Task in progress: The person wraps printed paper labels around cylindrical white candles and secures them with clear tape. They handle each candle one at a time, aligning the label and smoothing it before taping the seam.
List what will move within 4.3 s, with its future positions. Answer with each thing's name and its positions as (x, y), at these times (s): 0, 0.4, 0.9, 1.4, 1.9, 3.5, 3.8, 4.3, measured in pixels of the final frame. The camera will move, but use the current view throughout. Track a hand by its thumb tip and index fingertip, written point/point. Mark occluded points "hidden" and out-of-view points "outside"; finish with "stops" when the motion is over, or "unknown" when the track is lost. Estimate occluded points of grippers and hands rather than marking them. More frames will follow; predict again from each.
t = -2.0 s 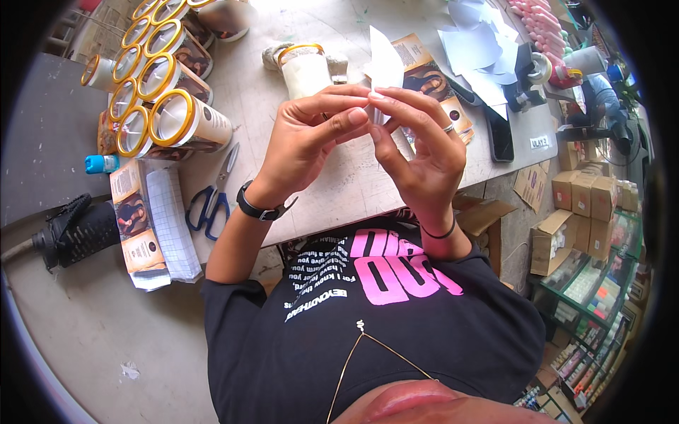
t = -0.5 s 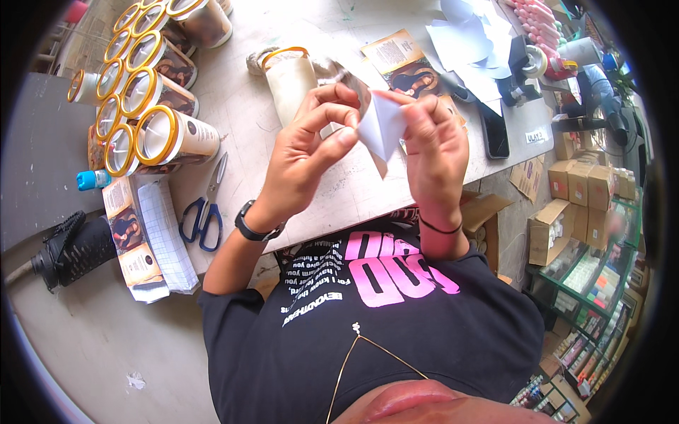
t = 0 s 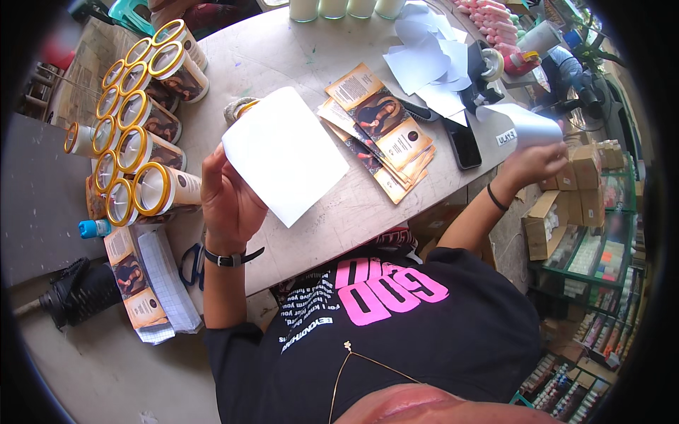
printed religious label: (286, 155) (289, 152) (297, 155) (338, 157) (285, 126) (276, 140) stops
white label backing sheet: (522, 126) (417, 63) stops
left hand: (205, 156)/(236, 127) (209, 150)/(236, 127) (219, 154)/(259, 121) (247, 205)/(287, 148) (248, 168)/(221, 138) (260, 178)/(211, 143) (260, 178)/(214, 143) (280, 173)/(219, 146)
right hand: (554, 132)/(547, 120) (398, 52)/(402, 46) (418, 51)/(428, 43) (371, 142)/(381, 133) (328, 128)/(321, 124) (305, 147)/(307, 143) (306, 149)/(307, 141) (312, 146)/(313, 134)

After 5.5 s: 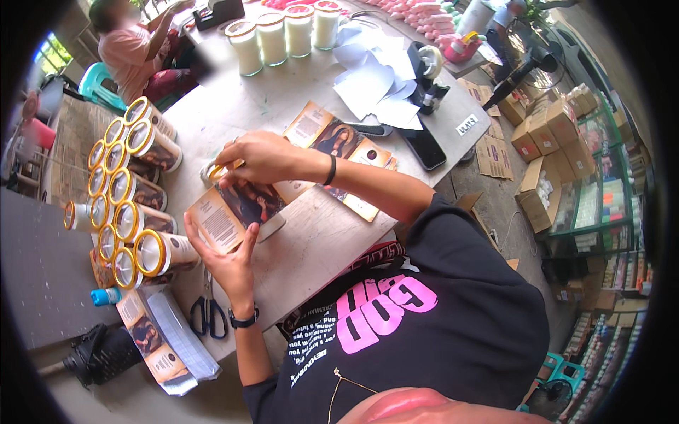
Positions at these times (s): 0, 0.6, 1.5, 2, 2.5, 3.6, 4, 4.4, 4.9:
printed religious label: (248, 204) (287, 221) (242, 186) (243, 185) (250, 190) stops
white candle jar with gold lid: (248, 201) (276, 200) (234, 184) (230, 185) (232, 189) (233, 196) stops
left hand: (256, 226)/(189, 211) (282, 244)/(207, 214) (250, 200)/(211, 175) (217, 202)/(206, 182) (221, 204)/(208, 183) (221, 206)/(209, 187) (219, 205)/(208, 188) stops
right hand: (224, 184)/(224, 168) (274, 210)/(270, 181) (256, 157)/(253, 131) (251, 153)/(247, 141) (261, 159)/(272, 160) (259, 160)/(266, 164) stops

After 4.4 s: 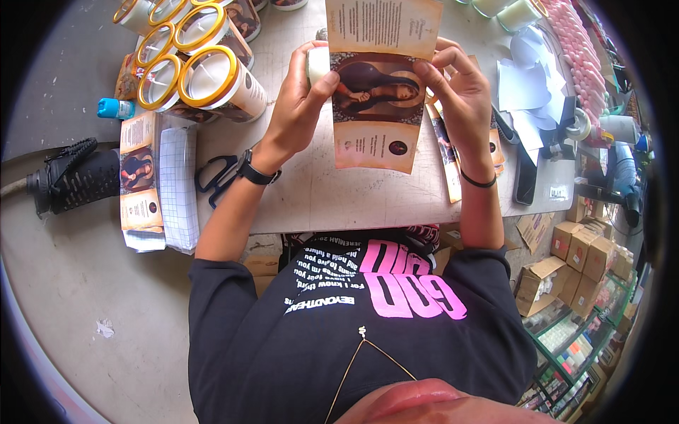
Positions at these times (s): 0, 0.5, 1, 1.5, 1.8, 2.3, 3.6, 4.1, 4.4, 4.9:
left hand: (335, 71)/(327, 47) (338, 69)/(331, 48) (326, 72)/(325, 50) (344, 79)/(328, 56) (344, 79)/(330, 55) (341, 77)/(330, 54) (339, 81)/(329, 51) (344, 86)/(332, 60) (362, 89)/(331, 64) (352, 79)/(327, 59)
right hand: (421, 68)/(422, 72) (425, 67)/(424, 71) (425, 62)/(425, 71) (422, 64)/(426, 73) (427, 62)/(429, 75) (430, 65)/(431, 80) (398, 75)/(409, 49) (378, 89)/(408, 61) (382, 83)/(401, 63) (398, 76)/(403, 58)

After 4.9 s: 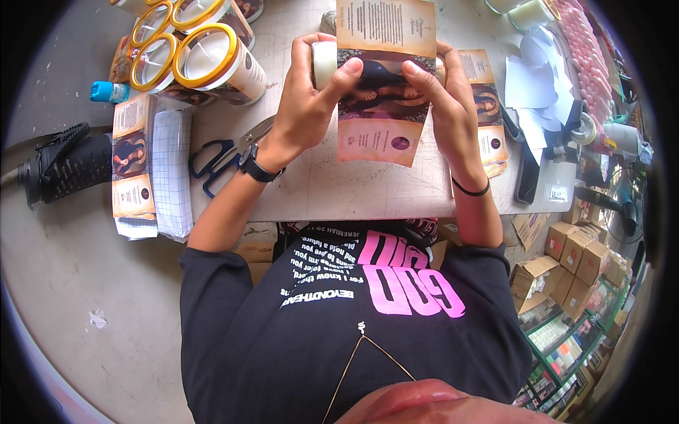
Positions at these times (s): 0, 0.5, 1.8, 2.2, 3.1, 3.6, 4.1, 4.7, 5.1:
white candle jar with gold lid: (378, 70) (374, 66) (376, 72) (377, 73) (388, 63) (392, 69) (389, 68) (383, 69) (370, 77)
left hand: (361, 63)/(333, 42) (363, 65)/(335, 42) (348, 64)/(324, 44) (360, 76)/(322, 44) (346, 90)/(325, 16) (364, 87)/(344, 36) (346, 57)/(335, 28) (343, 55)/(329, 33) (351, 61)/(324, 43)
right hand: (408, 64)/(414, 46) (403, 68)/(416, 34) (379, 76)/(413, 40) (389, 75)/(411, 40) (414, 54)/(421, 36) (430, 49)/(426, 41) (423, 56)/(437, 47) (411, 62)/(430, 49) (385, 81)/(425, 57)

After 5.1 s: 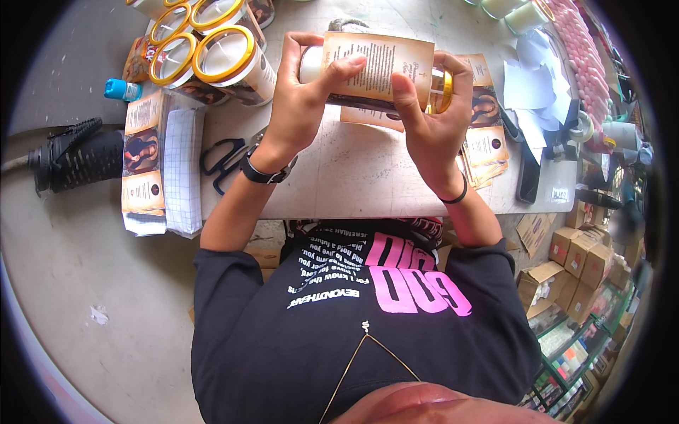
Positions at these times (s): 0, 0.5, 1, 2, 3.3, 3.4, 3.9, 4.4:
printed religious label: (378, 81) (388, 73) (382, 79) (383, 77) (386, 71) (382, 72) (402, 64) (601, 171)
white candle jar with gold lid: (376, 78) (383, 71) (379, 77) (372, 71) (380, 70) (378, 70) (405, 52) (611, 145)
left hand: (358, 62)/(333, 48) (379, 77)/(337, 39) (338, 57)/(339, 45) (329, 62)/(323, 51) (239, 43)/(338, 40) (265, 43)/(335, 39) (411, 57)/outside (601, 135)/(581, 29)
right hand: (390, 81)/(425, 59) (408, 74)/(444, 47) (384, 93)/(450, 40) (357, 99)/(444, 18) (433, 45)/(415, 37) (426, 53)/(418, 35) (406, 92)/(486, 22) unknown

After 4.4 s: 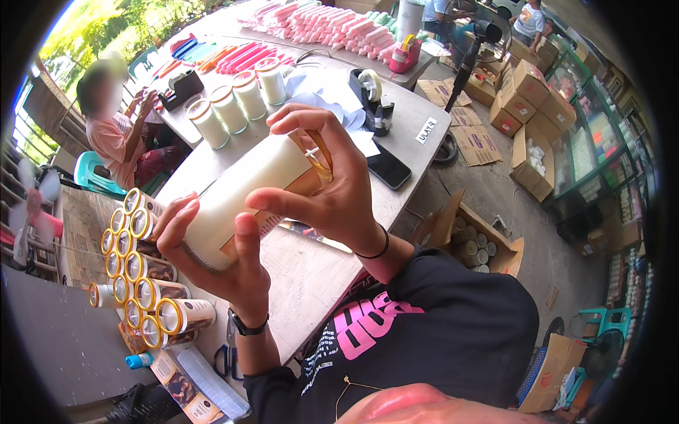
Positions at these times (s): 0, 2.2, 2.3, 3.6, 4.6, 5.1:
printed religious label: (271, 214) (260, 186) (259, 186) (250, 191) (232, 191) (259, 231)
white candle jar with gold lid: (255, 198) (254, 166) (253, 166) (245, 172) (229, 163) (260, 203)
left hand: (244, 212)/(186, 206) (202, 179)/(197, 157) (201, 179)/(197, 157) (188, 185)/(187, 160) (152, 204)/(167, 174) (232, 252)/(178, 188)
right hand: (248, 215)/(272, 128) (282, 152)/(266, 123) (282, 152)/(266, 123) (277, 162)/(260, 127) (244, 141)/(257, 87) (262, 192)/(268, 140)

